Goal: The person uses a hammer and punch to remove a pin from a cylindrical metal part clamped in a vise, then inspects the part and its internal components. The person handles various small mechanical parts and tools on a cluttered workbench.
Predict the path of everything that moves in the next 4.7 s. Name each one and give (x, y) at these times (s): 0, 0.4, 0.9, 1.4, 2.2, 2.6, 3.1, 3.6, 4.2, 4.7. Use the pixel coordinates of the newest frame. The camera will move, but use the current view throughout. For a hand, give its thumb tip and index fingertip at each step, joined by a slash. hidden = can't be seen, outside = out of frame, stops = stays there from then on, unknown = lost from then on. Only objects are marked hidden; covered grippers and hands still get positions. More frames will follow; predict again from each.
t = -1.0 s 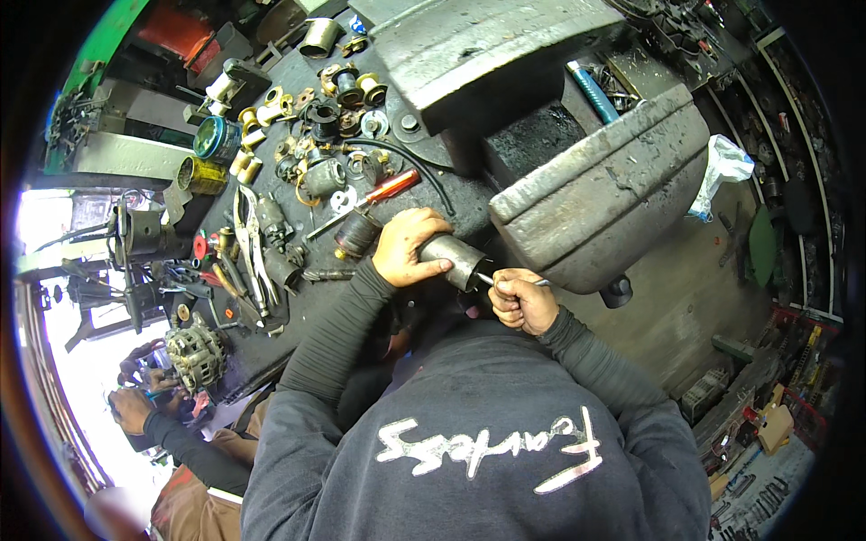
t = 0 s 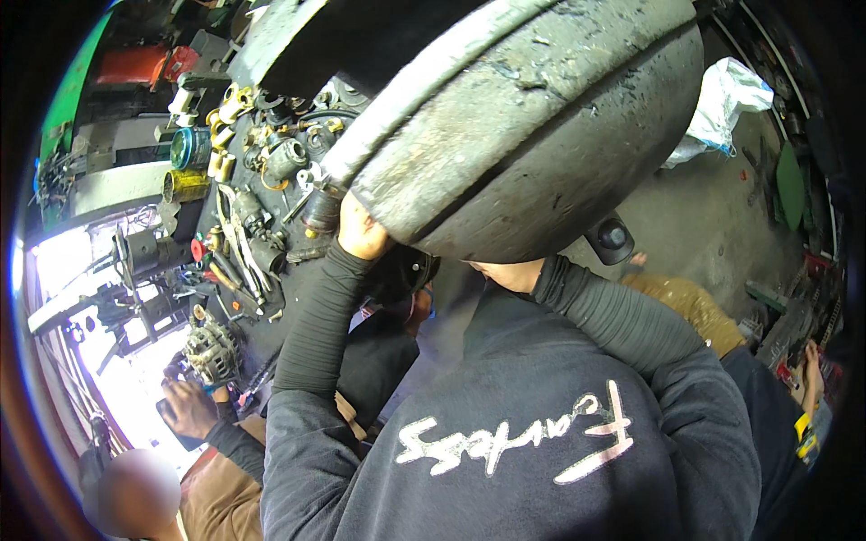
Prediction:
cylindrical metal motor housing: (424, 217) (424, 216) (391, 210) (382, 211) (379, 216) hidden hidden hidden hidden hidden
thin bent steel tool: hidden hidden (441, 227) (433, 221) (482, 281) (477, 289) (483, 284) hidden hidden hidden
left hand: (390, 199)/(393, 174) (408, 232)/(389, 191) (382, 233)/(359, 185) (367, 215)/(351, 190) (352, 196)/(349, 185) (358, 182)/(353, 167) (363, 190)/(357, 170) (352, 207)/(354, 182) (351, 222)/(353, 190) (349, 228)/(351, 189)
right hand: (458, 254)/(454, 251) (479, 240)/(494, 255) (453, 236)/(456, 243) (454, 239)/(455, 241) (446, 243)/(465, 256) (446, 224)/(466, 248) (466, 213)/(483, 234) (462, 216)/(473, 236) stops

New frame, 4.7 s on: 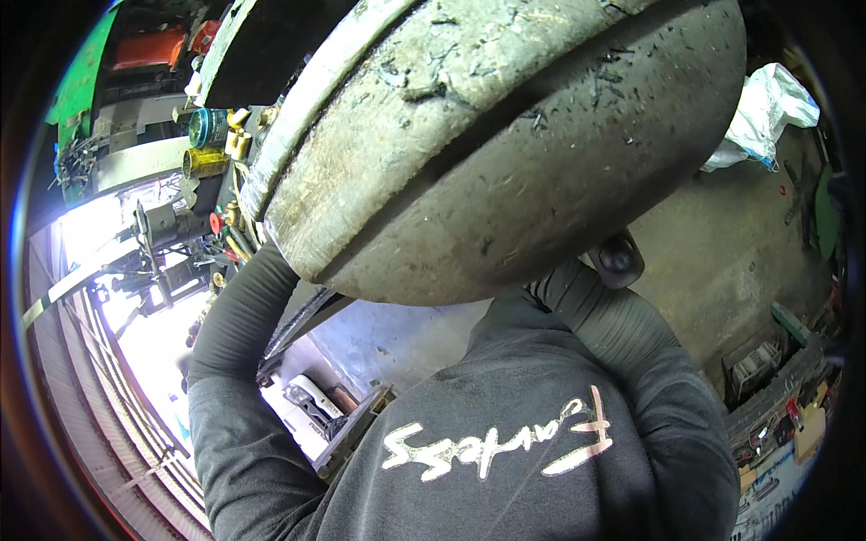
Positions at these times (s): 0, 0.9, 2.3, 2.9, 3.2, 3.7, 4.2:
cylindrical metal motor housing: hidden (401, 202) (131, 134) (122, 102) (121, 122) (112, 93) (112, 52)
thin bent steel tool: hidden (470, 235) (778, 186) (591, 6) outside outside hidden
vise screw handle: (616, 257) (616, 257) (616, 257) (616, 257) (632, 211) (652, 133) (579, 212)
left hand: (357, 212)/(358, 173) (377, 222)/(387, 171) (80, 151)/(115, 91) (154, 77)/(93, 75) (113, 108)/(94, 96) unknown
right hand: (479, 207)/(486, 226) (462, 202)/(481, 224) (745, 165)/(759, 145) (609, 59)/(592, 31) outside (618, 111)/(607, 86) (531, 236)/(529, 222)

